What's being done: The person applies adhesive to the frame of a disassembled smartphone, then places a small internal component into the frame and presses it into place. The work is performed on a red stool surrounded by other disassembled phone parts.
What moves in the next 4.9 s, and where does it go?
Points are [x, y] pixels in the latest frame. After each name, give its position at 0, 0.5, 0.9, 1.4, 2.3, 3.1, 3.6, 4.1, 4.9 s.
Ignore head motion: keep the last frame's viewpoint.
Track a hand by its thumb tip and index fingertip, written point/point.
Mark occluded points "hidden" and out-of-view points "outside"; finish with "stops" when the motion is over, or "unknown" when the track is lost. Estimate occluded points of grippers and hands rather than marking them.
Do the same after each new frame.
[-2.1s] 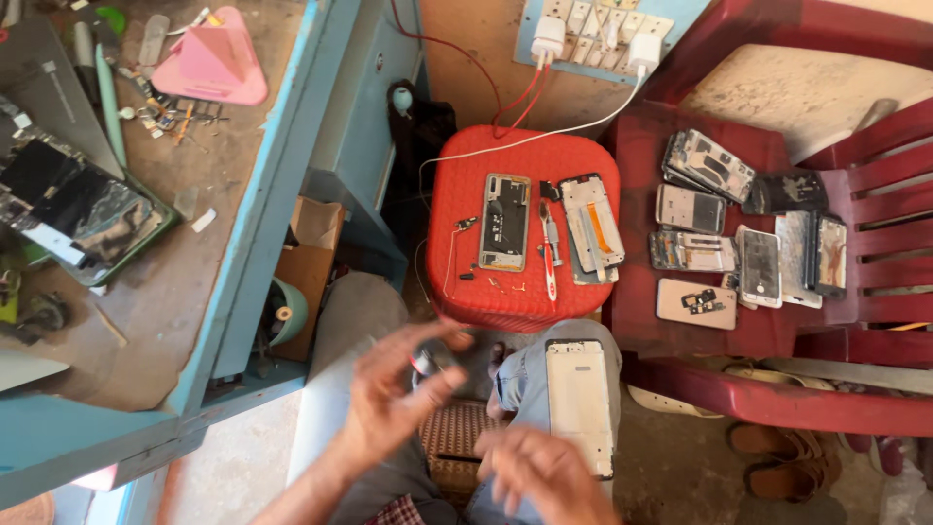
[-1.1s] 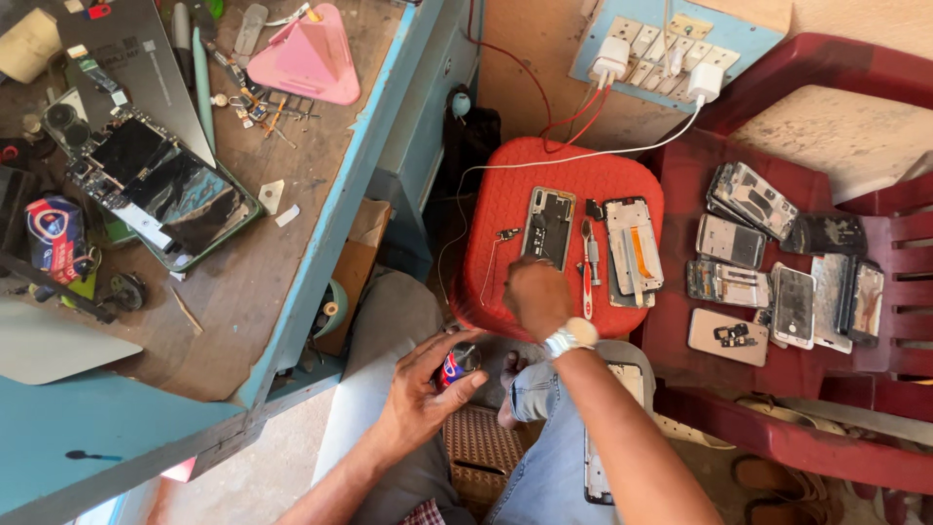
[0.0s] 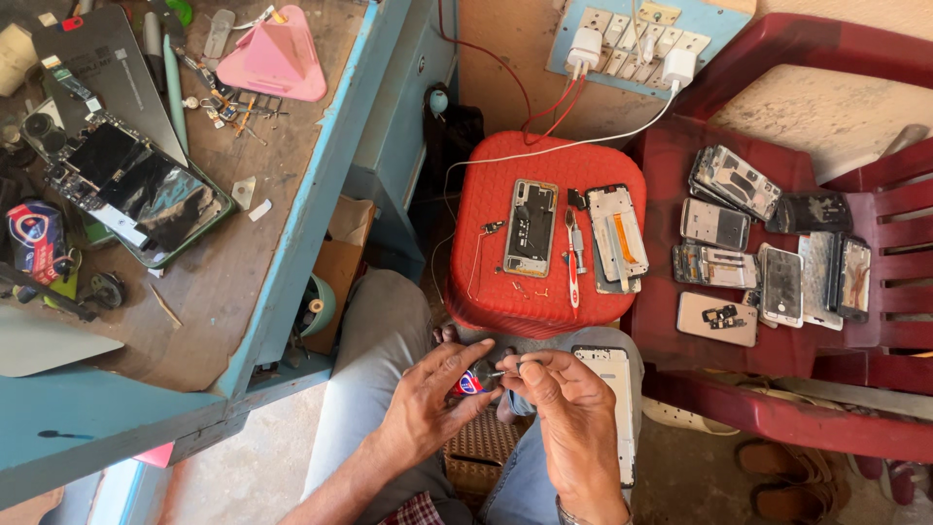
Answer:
red and blue glue tube: [464, 384] [463, 382] [472, 381] [550, 194] [564, 167] stops
black glue cap with pin: [510, 370] [518, 369] [497, 372] [542, 293] [610, 171] stops
left hand: [494, 401]/[487, 340] [484, 395]/[482, 337] [490, 397]/[492, 336] [562, 213]/[569, 164] [516, 165]/[523, 149] [503, 266]/[496, 259] [522, 302]/[519, 298] [569, 379]/[570, 384] [571, 385]/[573, 393]
right hand: [532, 368]/[521, 364] [527, 373]/[522, 362] [505, 380]/[504, 362] [647, 372]/[640, 354] [672, 436]/[660, 420] [708, 432]/[698, 419] [676, 434]/[672, 419] [587, 401]/[595, 383] [586, 404]/[596, 388]

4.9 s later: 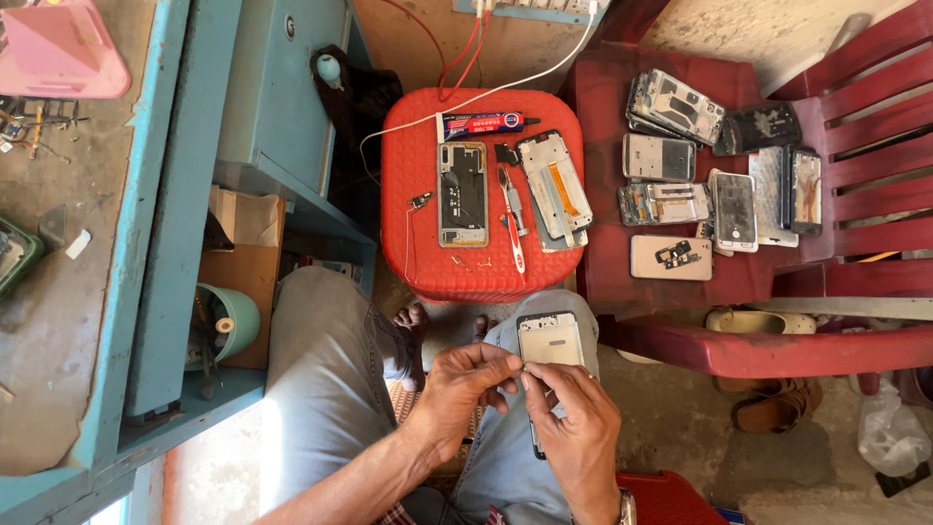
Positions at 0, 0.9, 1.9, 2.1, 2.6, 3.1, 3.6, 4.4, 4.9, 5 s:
left hand: [512, 361]/[517, 369] [520, 343]/[524, 313] [523, 351]/[531, 317] [523, 352]/[531, 317] [522, 349]/[529, 317] [523, 351]/[529, 319] [520, 351]/[529, 319] [516, 335]/[520, 319] stops
right hand: [526, 380]/[534, 362] [536, 336]/[539, 324] [535, 343]/[535, 327] [534, 346]/[534, 327] [533, 346]/[536, 326] [531, 346]/[534, 328] [560, 345]/[576, 329] [566, 362]/[584, 336] stops

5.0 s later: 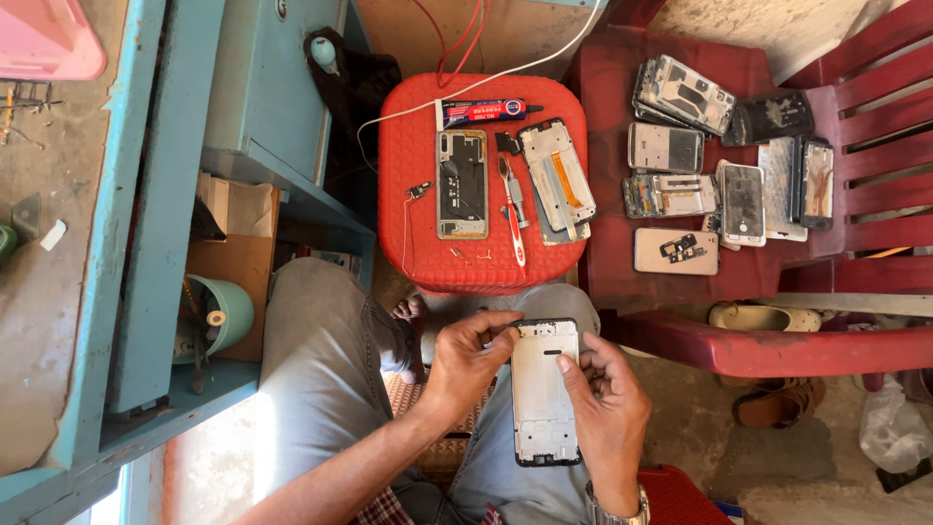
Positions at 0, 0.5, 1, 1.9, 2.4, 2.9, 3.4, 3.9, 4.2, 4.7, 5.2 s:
white phone frame with black rim: [547, 392] [546, 393] [547, 388] [533, 389] stops
tiny gold flex component: [484, 257] [484, 257] [484, 257] [484, 257] [483, 252] [508, 249] [538, 382] [537, 371] [531, 370] [535, 368] [548, 368]
left hand: [515, 334]/[520, 320] [515, 333]/[519, 320] [526, 359]/[520, 305] [512, 355]/[495, 308] [512, 353]/[499, 313] [511, 348]/[501, 317] [526, 378]/[527, 362] [524, 367]/[526, 362] [521, 370]/[523, 364] [521, 362]/[523, 361] [524, 373]/[526, 362]
right hand: [564, 362]/[584, 335] [563, 364]/[582, 337] [566, 359]/[586, 333] [496, 249]/[494, 239] [490, 257]/[496, 248] [514, 251]/[517, 247] [547, 385]/[552, 379] [546, 378]/[549, 374] [542, 376]/[545, 371] [545, 376]/[547, 360] [553, 372]/[557, 371]

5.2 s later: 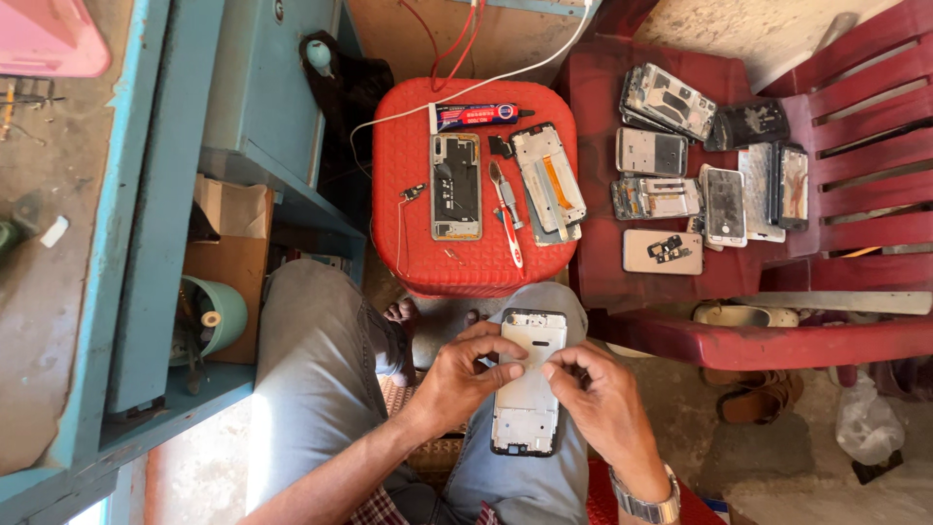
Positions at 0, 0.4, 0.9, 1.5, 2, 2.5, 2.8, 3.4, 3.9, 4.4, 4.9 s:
tiny gold flex component: [542, 366] [564, 336] [549, 329] [549, 327] [548, 329] [546, 328] [546, 329] [544, 331] stops
left hand: [519, 372]/[520, 361] [516, 378]/[505, 304] [516, 376]/[510, 300] [520, 365]/[516, 304] [518, 351]/[516, 301] [519, 352]/[518, 301] [518, 353]/[518, 302] [521, 347]/[520, 306] [531, 334]/[517, 317] [525, 332]/[519, 322] [522, 332]/[520, 324]
right hand: [547, 371]/[551, 369] [573, 340]/[573, 340] [562, 330]/[560, 332] [557, 332]/[557, 332] [555, 331]/[559, 328] [552, 329]/[558, 324] [553, 327]/[554, 321] [551, 330]/[555, 324] [550, 334]/[556, 325] [567, 335]/[566, 325] [544, 346]/[545, 322]

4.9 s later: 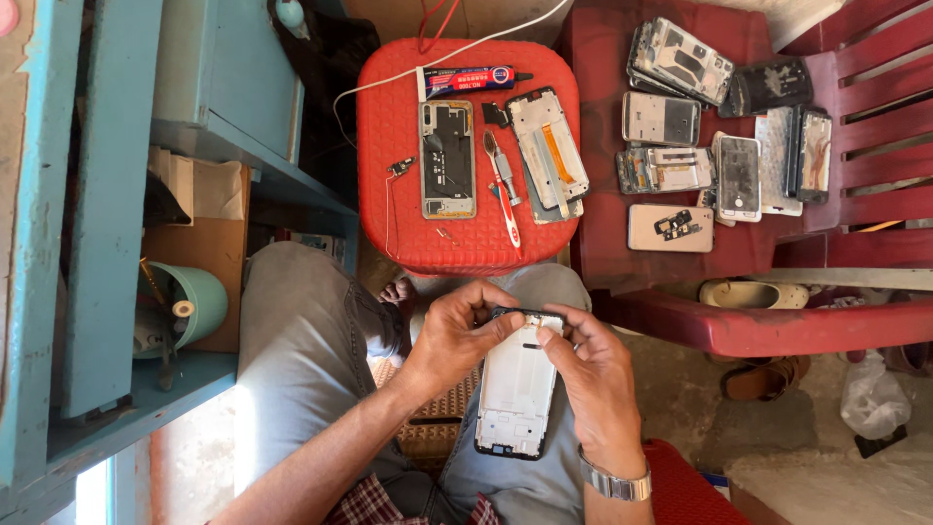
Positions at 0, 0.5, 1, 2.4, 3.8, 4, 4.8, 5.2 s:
right hand: [541, 335]/[543, 309] [544, 331]/[542, 312] [548, 330]/[544, 318] [543, 334]/[548, 319] [543, 334]/[566, 297] [544, 333]/[562, 296] [545, 335]/[554, 306] [546, 329]/[549, 311]

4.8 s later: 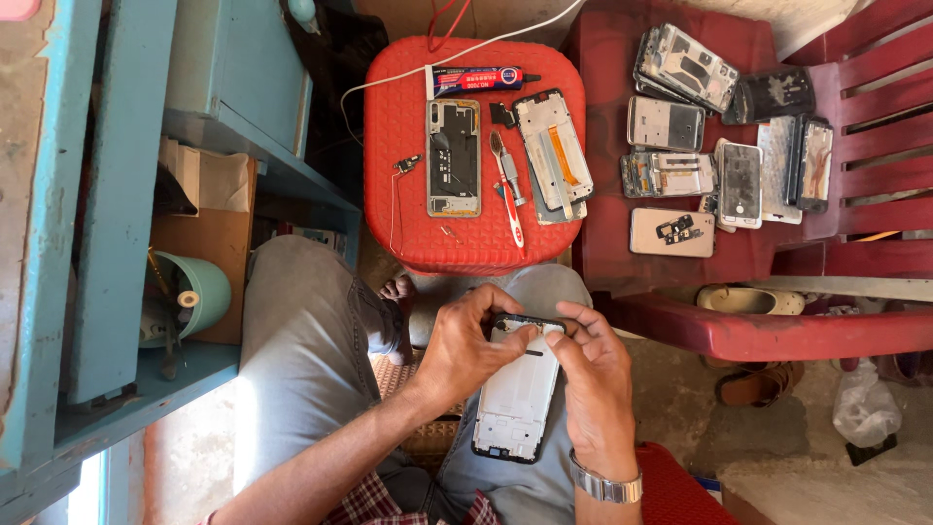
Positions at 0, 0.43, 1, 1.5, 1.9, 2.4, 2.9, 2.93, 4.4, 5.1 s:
white phone frame with black rim: [518, 388] [515, 388] [520, 391] [524, 389] [528, 386] [533, 379] [482, 327] [465, 326] [387, 333] [438, 391]
tiny gold flex component: hidden hidden [533, 327] [538, 322] [540, 317] hidden hidden hidden [383, 269] hidden
small circuit board with white cable: [407, 163] [407, 163] [407, 163] [407, 163] [407, 163] [407, 163] [407, 163] [407, 163] [417, 161] [437, 352]
left hand: [531, 331]/[512, 314] [527, 330]/[509, 314] [522, 318]/[519, 312] [515, 344]/[526, 303] [513, 343]/[527, 301] [508, 344]/[515, 278] [457, 327]/[466, 307] [440, 327]/[450, 306] [359, 335]/[369, 311] [409, 396]/[405, 314]
right hand: [549, 336]/[558, 308] [549, 331]/[553, 312] [560, 329]/[557, 315] [586, 330]/[583, 308] [633, 353]/[628, 332] [571, 367]/[560, 349] [659, 330]/[635, 345] [648, 324]/[627, 337] [422, 164]/[424, 161] [459, 357]/[465, 350]

